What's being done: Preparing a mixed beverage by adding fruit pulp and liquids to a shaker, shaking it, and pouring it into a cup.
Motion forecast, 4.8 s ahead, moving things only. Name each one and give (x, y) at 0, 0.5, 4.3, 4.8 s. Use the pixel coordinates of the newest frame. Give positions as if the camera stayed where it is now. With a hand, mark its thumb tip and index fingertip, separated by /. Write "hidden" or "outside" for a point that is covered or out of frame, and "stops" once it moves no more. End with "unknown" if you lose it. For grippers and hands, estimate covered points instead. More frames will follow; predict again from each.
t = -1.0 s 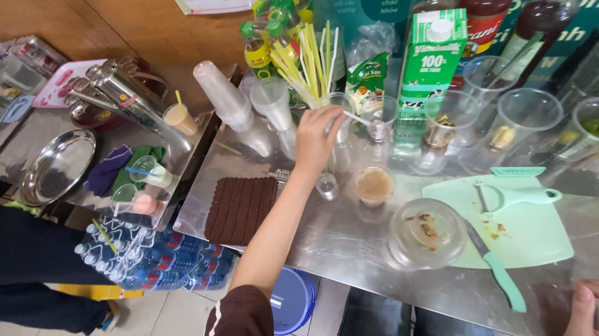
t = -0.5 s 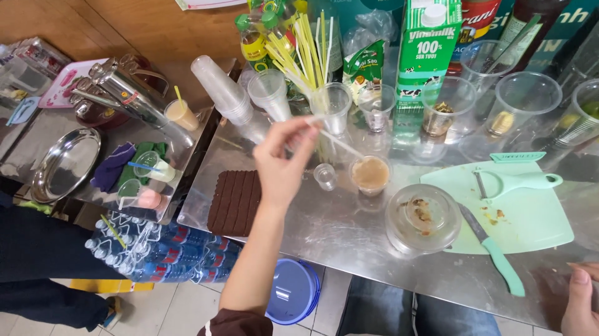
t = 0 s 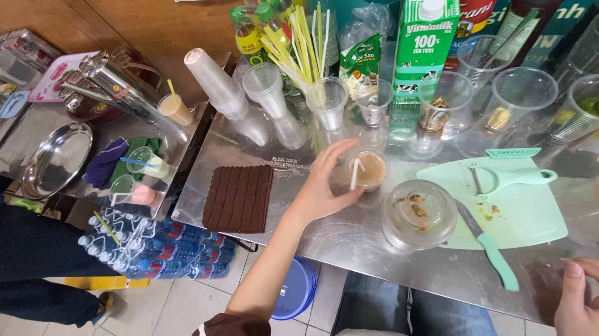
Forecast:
white drinking straw: (355, 174) (342, 198) (173, 123) (173, 124)
plastic cup of light brown drink: (367, 171) (366, 169) (164, 124) (165, 126)
left hand: (361, 188)/(358, 144) (382, 191)/(357, 129) (144, 124)/(140, 117) (190, 129)/(143, 124)

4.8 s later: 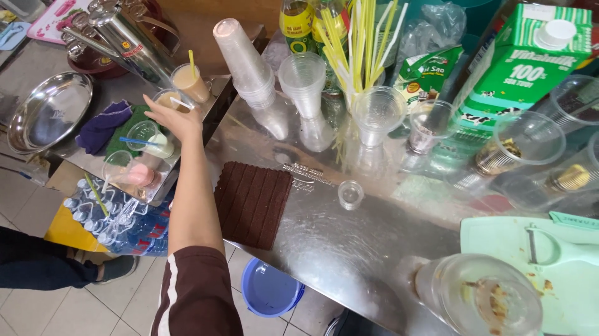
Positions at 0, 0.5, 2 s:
clear plastic shaker: (477, 294) (477, 294) (493, 321)
left hand: (199, 110)/(145, 96) (215, 128)/(161, 122) outside/(508, 281)

